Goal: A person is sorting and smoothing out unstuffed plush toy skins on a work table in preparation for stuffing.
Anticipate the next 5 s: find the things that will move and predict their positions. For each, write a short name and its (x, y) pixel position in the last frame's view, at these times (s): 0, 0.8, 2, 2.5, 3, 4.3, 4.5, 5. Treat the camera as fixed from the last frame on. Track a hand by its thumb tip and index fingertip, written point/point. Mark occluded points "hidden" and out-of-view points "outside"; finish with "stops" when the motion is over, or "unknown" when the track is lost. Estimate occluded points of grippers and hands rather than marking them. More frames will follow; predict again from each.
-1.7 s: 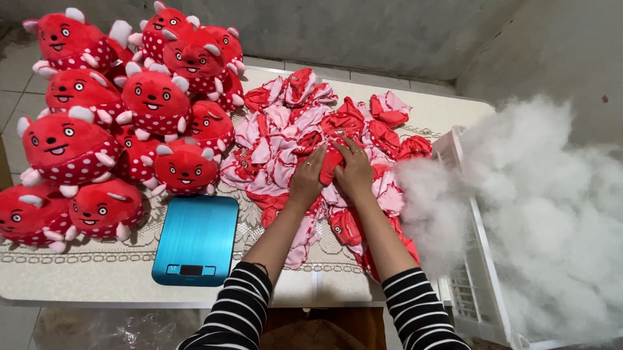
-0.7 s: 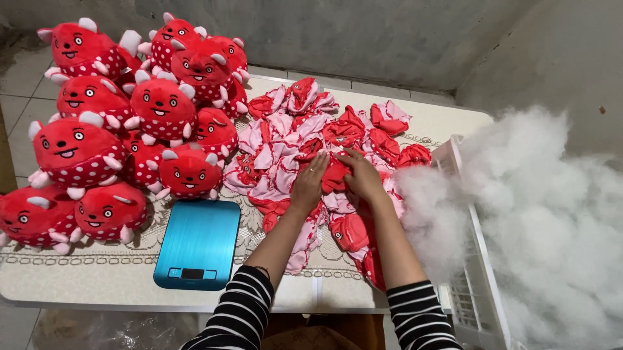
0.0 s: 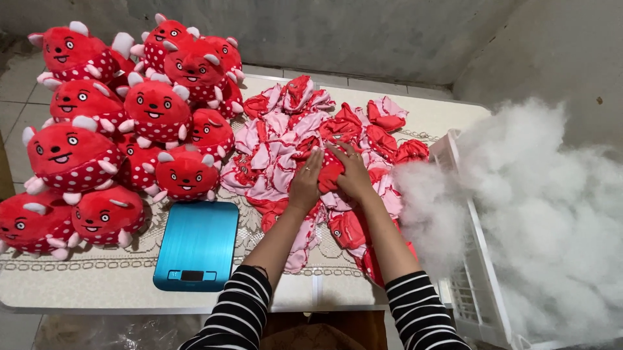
red polka-dot plush toy skin: (330, 169) (330, 170) (327, 159) (333, 166) (333, 166) (330, 165) (334, 159) (333, 157)
small tuft of white stuffing: hidden hidden hidden (402, 188) (398, 187) (342, 164) (332, 170) (335, 170)
left hand: (321, 172)/(323, 152) (323, 173)/(324, 155) (353, 163)/(355, 145) (392, 181)/(402, 172) (388, 181)/(388, 182) (331, 173)/(333, 149) (321, 162)/(326, 143) (327, 164)/(328, 140)
right hand: (337, 177)/(327, 145) (340, 181)/(330, 153) (375, 176)/(377, 155) (400, 197)/(408, 176) (410, 183)/(407, 177) (343, 172)/(345, 160) (330, 177)/(327, 166) (331, 171)/(335, 160)

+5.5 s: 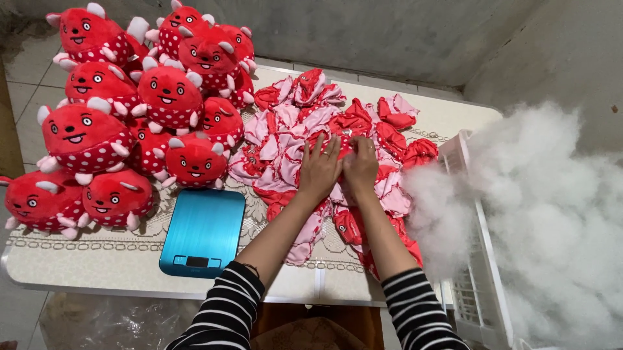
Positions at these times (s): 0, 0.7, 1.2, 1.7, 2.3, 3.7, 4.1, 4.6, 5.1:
red polka-dot plush toy skin: (342, 152) (343, 154) (341, 155) (342, 159) (343, 160) (337, 163) stops
left hand: (339, 161)/(340, 138) (335, 158)/(335, 133) (340, 166)/(343, 145) (325, 179)/(339, 146) (336, 174)/(346, 155) (317, 169)/(333, 144) (316, 174)/(334, 155) (318, 171)/(333, 145) (330, 174)/(340, 162)
right hand: (350, 155)/(350, 142) (343, 155)/(346, 143) (347, 164)/(340, 137) (344, 157)/(348, 157) (350, 164)/(348, 146) (347, 176)/(339, 137) (354, 168)/(343, 140) (346, 171)/(340, 144) (349, 157)/(351, 149)

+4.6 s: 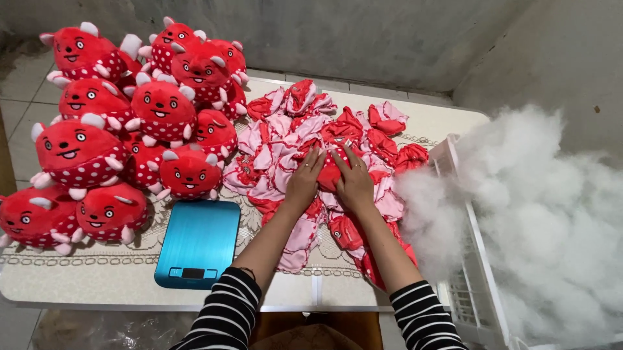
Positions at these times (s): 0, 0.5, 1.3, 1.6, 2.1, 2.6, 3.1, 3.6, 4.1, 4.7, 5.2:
left hand: (311, 178)/(325, 152) (323, 181)/(333, 168) (325, 174)/(332, 165) (329, 177)/(329, 164) (329, 175)/(334, 167) (327, 181)/(329, 169) (367, 171)/(373, 154) (391, 190)/(401, 177) (393, 183)/(408, 164) (385, 179)/(383, 176) (392, 177)/(391, 169)
right hand: (339, 177)/(332, 151) (342, 163)/(343, 155) (341, 179)/(338, 167) (339, 175)/(334, 166) (340, 176)/(333, 154) (341, 181)/(331, 166) (394, 189)/(401, 163) (397, 194)/(406, 179) (398, 187)/(399, 177) (400, 182)/(399, 178) (399, 181)/(399, 180)

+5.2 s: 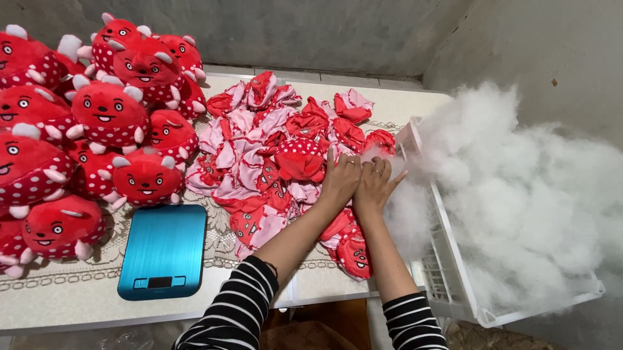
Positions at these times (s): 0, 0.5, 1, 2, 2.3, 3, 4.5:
red polka-dot plush toy skin: (300, 159) (300, 159) (300, 159) (299, 157) (302, 149) (299, 144) (295, 145)
small tuft of white stuffing: (360, 170) (358, 170) (341, 155) (309, 156) (297, 159) (304, 153) hidden
left hand: (358, 165)/(357, 157) (349, 170)/(349, 166) (330, 157)/(330, 155) (298, 160)/(295, 132) (292, 157)/(289, 133) (296, 156)/(292, 135) (294, 157)/(282, 131)
right hand: (365, 169)/(366, 167) (368, 168)/(369, 167) (378, 175)/(379, 166) (306, 165)/(303, 160) (302, 169)/(299, 157) (297, 158)/(303, 144) (292, 159)/(292, 154)

